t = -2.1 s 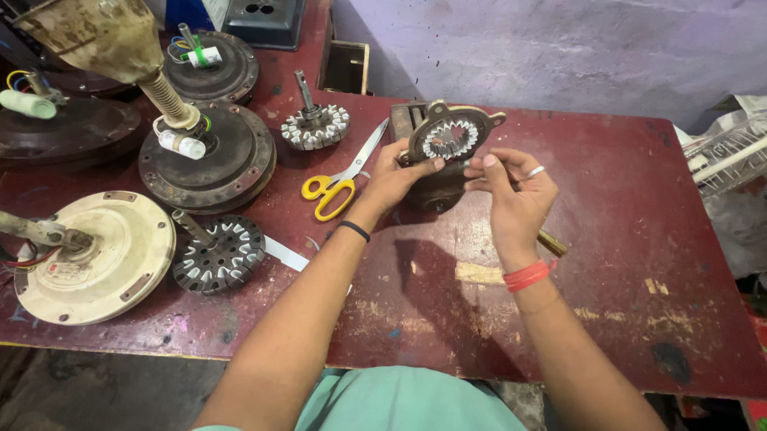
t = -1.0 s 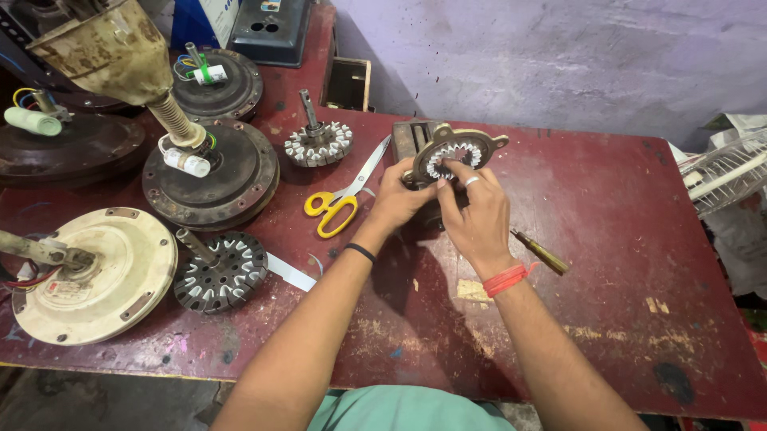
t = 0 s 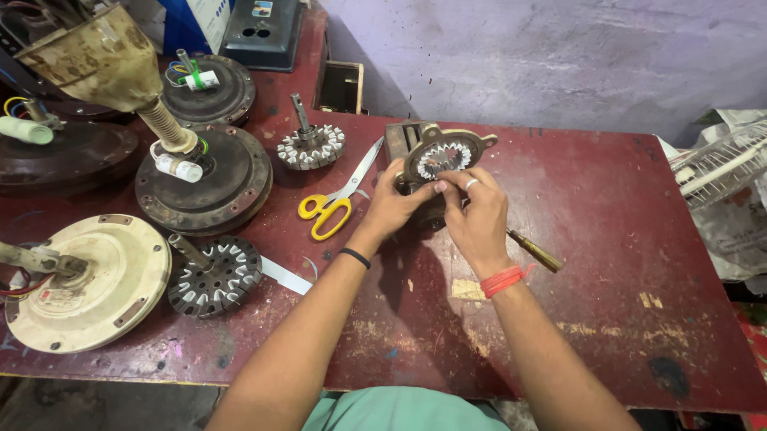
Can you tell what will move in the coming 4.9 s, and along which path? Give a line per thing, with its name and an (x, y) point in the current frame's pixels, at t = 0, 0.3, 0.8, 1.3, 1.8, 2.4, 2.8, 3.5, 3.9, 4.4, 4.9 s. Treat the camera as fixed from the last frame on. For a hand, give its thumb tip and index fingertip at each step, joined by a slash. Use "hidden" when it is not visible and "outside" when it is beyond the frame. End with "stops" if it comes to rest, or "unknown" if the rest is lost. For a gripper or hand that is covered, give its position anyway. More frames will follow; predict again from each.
thin copper wire: hidden (446, 187) (444, 187) (440, 202) (443, 198) (446, 193) (453, 191) (458, 192) (457, 193) (428, 213) (446, 194)
left hand: (440, 186)/(431, 164) (441, 185)/(423, 141) (439, 189)/(437, 155) (438, 189)/(430, 150) (436, 188)/(428, 154) (441, 182)/(434, 152) (438, 181)/(434, 154) (442, 185)/(432, 155) (467, 196)/(465, 203) (417, 226)/(430, 242) (442, 205)/(456, 198)
right hand: (445, 183)/(441, 174) (443, 179)/(440, 173) (441, 179)/(444, 176) (439, 210)/(442, 196) (454, 175)/(470, 149) (449, 177)/(457, 161) (448, 176)/(438, 156) (448, 184)/(440, 161) stops

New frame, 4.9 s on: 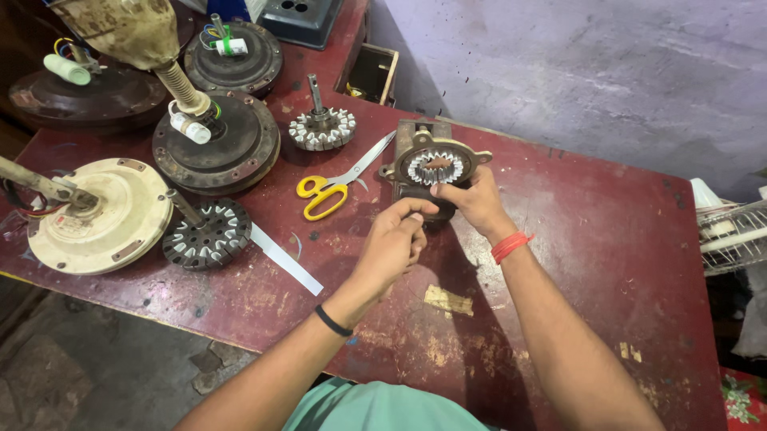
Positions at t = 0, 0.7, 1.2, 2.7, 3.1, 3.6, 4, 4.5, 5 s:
thin copper wire: (430, 204) (439, 212) hidden (425, 190) (431, 197) (424, 213) (437, 190) (426, 214) (422, 217)
left hand: (419, 214)/(436, 210) (412, 234)/(402, 218) (397, 184)/(413, 151) (397, 164)/(424, 135) (433, 199)/(433, 159) (432, 189)/(432, 162) (430, 190)/(431, 166) stops
right hand: (434, 190)/(431, 170) (437, 191)/(432, 170) (468, 188)/(478, 186) (427, 193)/(429, 189) (430, 195)/(433, 192) (426, 221)/(426, 226) (440, 186)/(446, 188) (437, 192)/(456, 194) (439, 190)/(463, 146)

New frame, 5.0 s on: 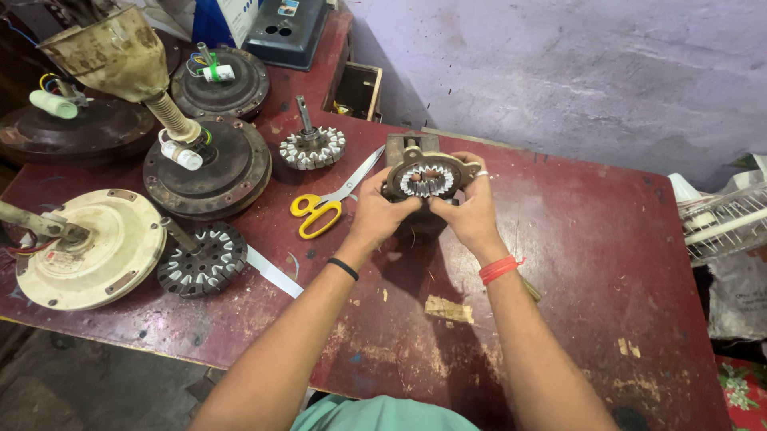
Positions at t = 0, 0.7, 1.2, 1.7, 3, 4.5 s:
screwdriver with yellowish handle: (529, 287) (517, 279) (509, 272) (479, 248) (442, 231) (471, 279)
thin copper wire: (417, 227) (416, 235) hidden hidden hidden (425, 207)
right hand: (432, 200)/(452, 157) (459, 215)/(481, 183) (500, 280)/(506, 257) (468, 245)/(467, 230) (435, 230)/(437, 210) (431, 201)/(438, 201)

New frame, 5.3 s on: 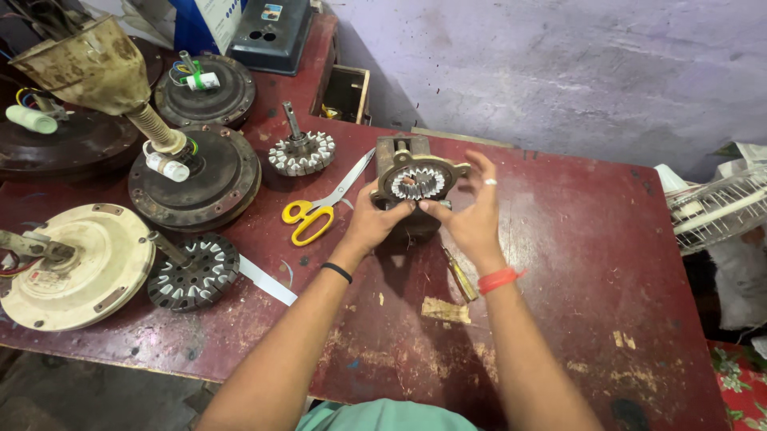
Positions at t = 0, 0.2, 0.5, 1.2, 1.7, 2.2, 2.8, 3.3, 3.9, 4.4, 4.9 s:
thin copper wire: (410, 233) (410, 233) (412, 230) (418, 242) hidden hidden (410, 235) (407, 216) (419, 208) stops
left hand: (413, 202)/(413, 182) (413, 206)/(414, 182) (416, 208)/(414, 185) (421, 206)/(418, 180) (419, 204)/(419, 184) (400, 207)/(370, 166) (417, 309)/(429, 303) (400, 211)/(402, 224) (406, 206)/(414, 226) stops
right hand: (421, 203)/(465, 152) (422, 207)/(438, 159) (423, 202)/(440, 167) (421, 259)/(425, 244) (493, 378)/(466, 355) (518, 231)/(515, 210) (412, 227)/(410, 218) (417, 215)/(418, 211) (428, 212)/(432, 201) (423, 213)/(424, 188) (424, 209)/(416, 183)

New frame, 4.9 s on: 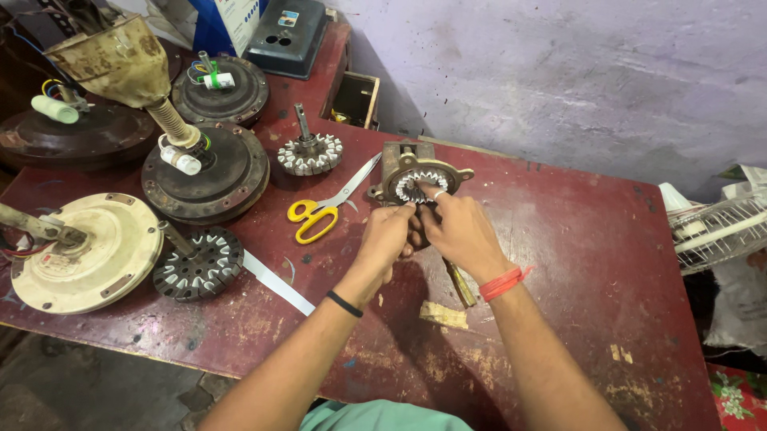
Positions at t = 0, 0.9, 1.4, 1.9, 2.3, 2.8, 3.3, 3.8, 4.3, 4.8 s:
thin copper wire: (416, 207) (407, 215) (407, 214) (405, 218) (403, 219) (403, 223) hidden hidden hidden (402, 232)
left hand: (410, 204)/(418, 225) (404, 218)/(410, 244) (403, 219)/(409, 235) (398, 224)/(404, 231) (400, 229)/(406, 231) (395, 239)/(403, 240) (418, 208)/(397, 161) (418, 204)/(409, 174) (416, 204)/(414, 177) (416, 207)/(415, 179)
right hand: (425, 210)/(419, 184) (418, 219)/(417, 185) (415, 214)/(419, 186) (417, 212)/(418, 185) (420, 211)/(418, 183) (421, 212)/(421, 183) (426, 223)/(429, 190) (431, 201)/(444, 180) (425, 205)/(425, 185) (425, 208)/(424, 183)

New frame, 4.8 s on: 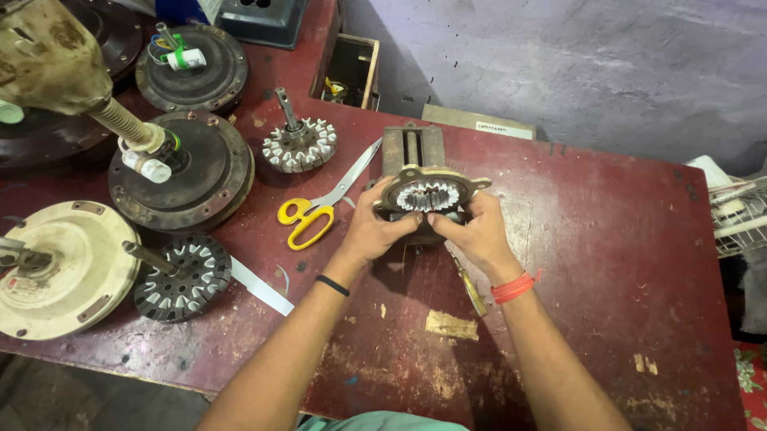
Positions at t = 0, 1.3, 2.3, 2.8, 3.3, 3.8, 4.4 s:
thin copper wire: (405, 248) (406, 258) (408, 259) (404, 277) hidden hidden (411, 252)
left hand: (420, 219)/(419, 185) (419, 220)/(422, 196) (419, 236)/(418, 190) (420, 225)/(420, 197) (422, 222)/(420, 196) (418, 228)/(419, 188) (432, 294)/(434, 274)
right hand: (431, 219)/(430, 189) (432, 220)/(429, 197) (459, 224)/(478, 197) (399, 289)/(409, 265) outside (546, 253)/(529, 245) (424, 256)/(408, 240)

